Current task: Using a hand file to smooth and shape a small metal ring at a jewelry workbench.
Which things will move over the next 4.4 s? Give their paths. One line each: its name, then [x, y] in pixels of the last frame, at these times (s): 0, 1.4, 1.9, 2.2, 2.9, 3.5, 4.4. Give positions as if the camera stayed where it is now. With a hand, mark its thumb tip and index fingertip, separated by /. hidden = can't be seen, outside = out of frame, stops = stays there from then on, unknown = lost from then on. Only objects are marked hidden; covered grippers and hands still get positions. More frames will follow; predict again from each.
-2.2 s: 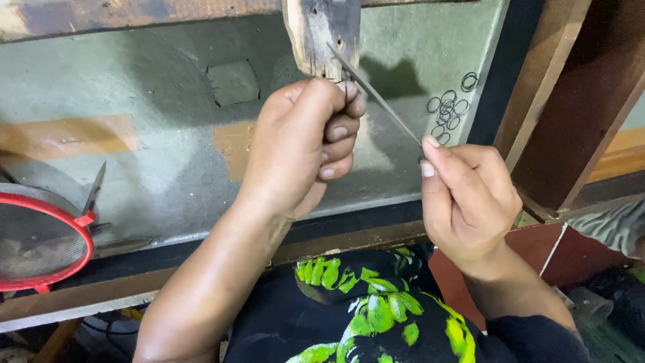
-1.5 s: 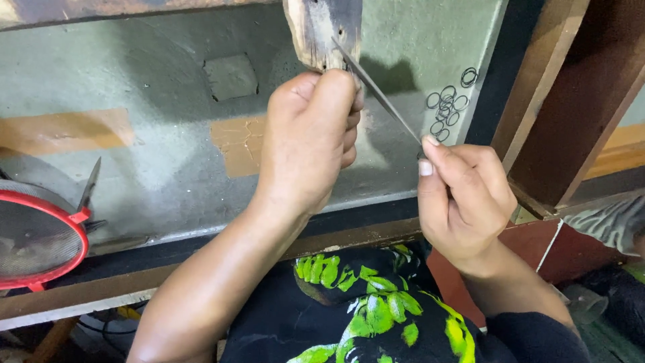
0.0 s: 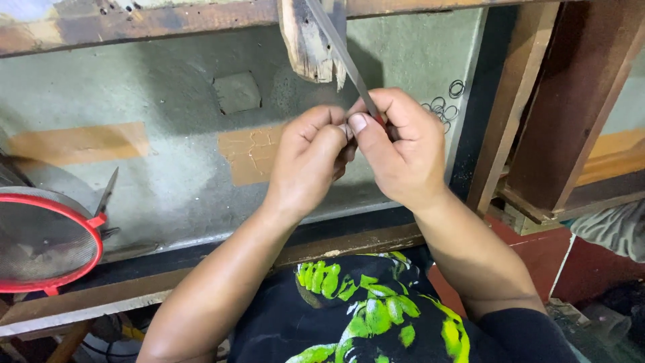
metal hand file: [341, 50] [367, 117] [365, 121] [367, 118] [368, 120] [357, 108] [343, 82]
small metal ring: [347, 128] [341, 105] [338, 102] [339, 97] stops
left hand: [346, 130]/[356, 135] [343, 100]/[320, 123] [331, 101]/[322, 127] [330, 100]/[317, 119] [328, 100]/[328, 117] [331, 100]/[318, 113] [332, 95]/[321, 108]
right hand: [360, 113]/[350, 115] [391, 178]/[389, 147] [395, 181]/[392, 152] [405, 177]/[403, 150] [413, 174]/[407, 153] [402, 162]/[395, 143] [385, 148]/[383, 123]

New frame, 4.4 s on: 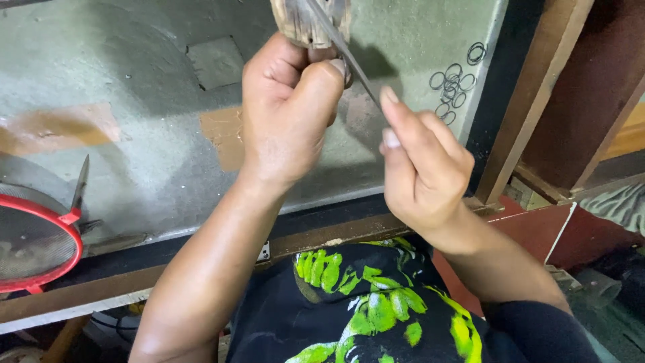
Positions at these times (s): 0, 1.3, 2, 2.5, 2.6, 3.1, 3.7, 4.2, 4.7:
metal hand file: [344, 48] [332, 30] [384, 47] [373, 92] [370, 91] [370, 89] [372, 90] [367, 75] [363, 56]
small metal ring: [346, 70] [344, 67] [335, 68] [331, 68] [333, 67] [338, 69] [345, 67] stops
left hand: [330, 66]/[317, 83] [328, 62]/[318, 76] [331, 67]/[322, 84] [334, 65]/[325, 77] [333, 63]/[323, 79] [336, 64]/[334, 88] [335, 64]/[334, 99] [339, 64]/[342, 97] [341, 63]/[347, 96]
right hand: [393, 129]/[392, 100] [377, 95]/[373, 58] [412, 122]/[419, 79] [411, 160]/[406, 124] [411, 157]/[404, 122] [406, 159]/[400, 121] [400, 153]/[398, 124] [393, 142]/[392, 111] [390, 130]/[389, 95]

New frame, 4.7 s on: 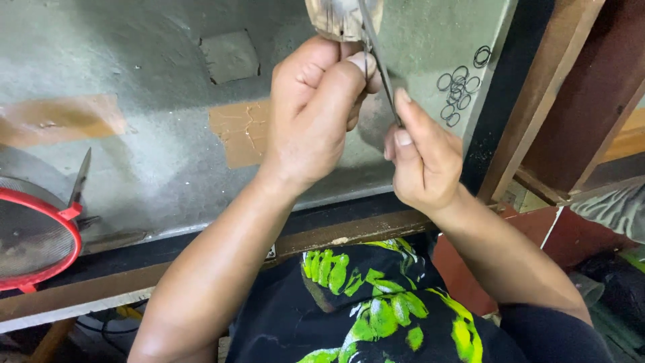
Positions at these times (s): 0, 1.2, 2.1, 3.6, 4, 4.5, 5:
left hand: [360, 61]/[365, 93] [360, 61]/[368, 94] [357, 58]/[359, 86] [359, 55]/[353, 86] stops
right hand: [401, 130]/[403, 95] [400, 140]/[407, 106] [397, 124]/[404, 92] [396, 116]/[402, 79] [397, 130]/[405, 97] [396, 123]/[402, 90] [394, 123]/[399, 88]

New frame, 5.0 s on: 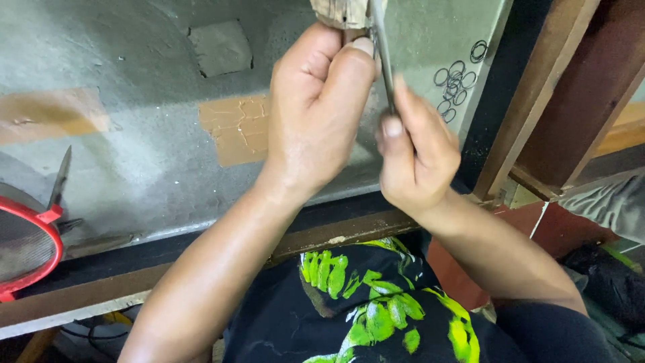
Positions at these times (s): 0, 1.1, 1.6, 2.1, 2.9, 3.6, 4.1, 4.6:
metal hand file: [382, 40] [371, 15] [372, 22] [387, 46] [384, 43] [369, 3] stops
small metal ring: [374, 44] [373, 45] [371, 45] [354, 44] [361, 40] [359, 40] stops
right hand: [393, 118]/[399, 81] [391, 94]/[397, 54] [395, 102]/[400, 63] [415, 130]/[416, 93] [408, 118]/[408, 86] [398, 84]/[403, 43] [397, 89]/[401, 46] [397, 101]/[400, 59]

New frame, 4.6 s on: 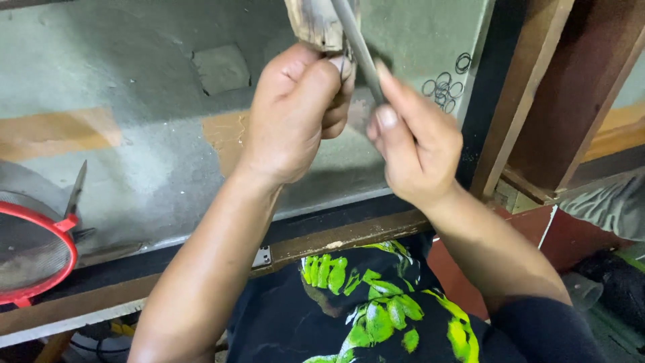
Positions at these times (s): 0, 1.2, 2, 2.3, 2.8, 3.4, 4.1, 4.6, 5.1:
metal hand file: [353, 32] [492, 104] [530, 238] [487, 188] [447, 162] [416, 115] [398, 91] [380, 51] [378, 27]
small metal ring: [343, 64] [412, 221] [437, 290] [439, 286] [427, 250] [386, 203] [372, 184] [352, 129] [340, 81]
left hand: [343, 66]/[330, 95] [416, 219]/[426, 228] [432, 291]/[444, 306] [429, 279]/[445, 306] [422, 271]/[415, 254] [384, 210]/[368, 190] [372, 191]/[365, 175] [353, 139]/[332, 120] [341, 93]/[321, 81]
right hand: [384, 114]/[384, 76] [424, 220]/[425, 194] [434, 274]/[435, 263] [439, 263]/[429, 249] [425, 237]/[418, 230] [408, 202]/[399, 195] [396, 180]/[388, 170] [373, 133]/[366, 126] [368, 98]/[357, 90]

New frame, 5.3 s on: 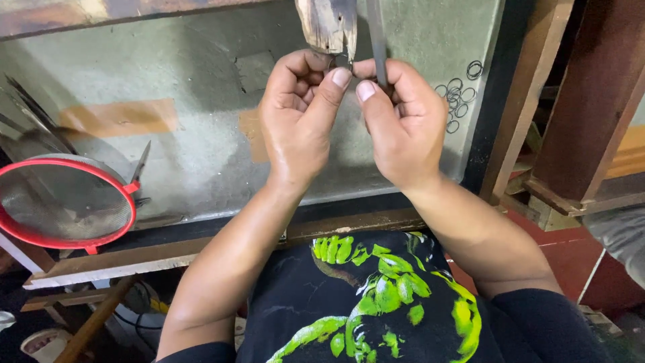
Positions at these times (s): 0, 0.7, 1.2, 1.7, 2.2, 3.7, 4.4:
metal hand file: [376, 28] [376, 39] [364, 45] [366, 72] [370, 77] [369, 65] [367, 57]
left hand: [341, 75]/[326, 67] [343, 66]/[331, 56] [342, 70]/[341, 76] [344, 66]/[332, 72] [343, 65]/[333, 60] [345, 64]/[331, 58] [343, 64]/[327, 67]
right hand: [365, 86]/[356, 75] [361, 96]/[362, 65] [357, 104]/[357, 70] [383, 145]/[385, 111] [381, 152]/[380, 120] [383, 135]/[373, 106] [383, 121]/[370, 92]

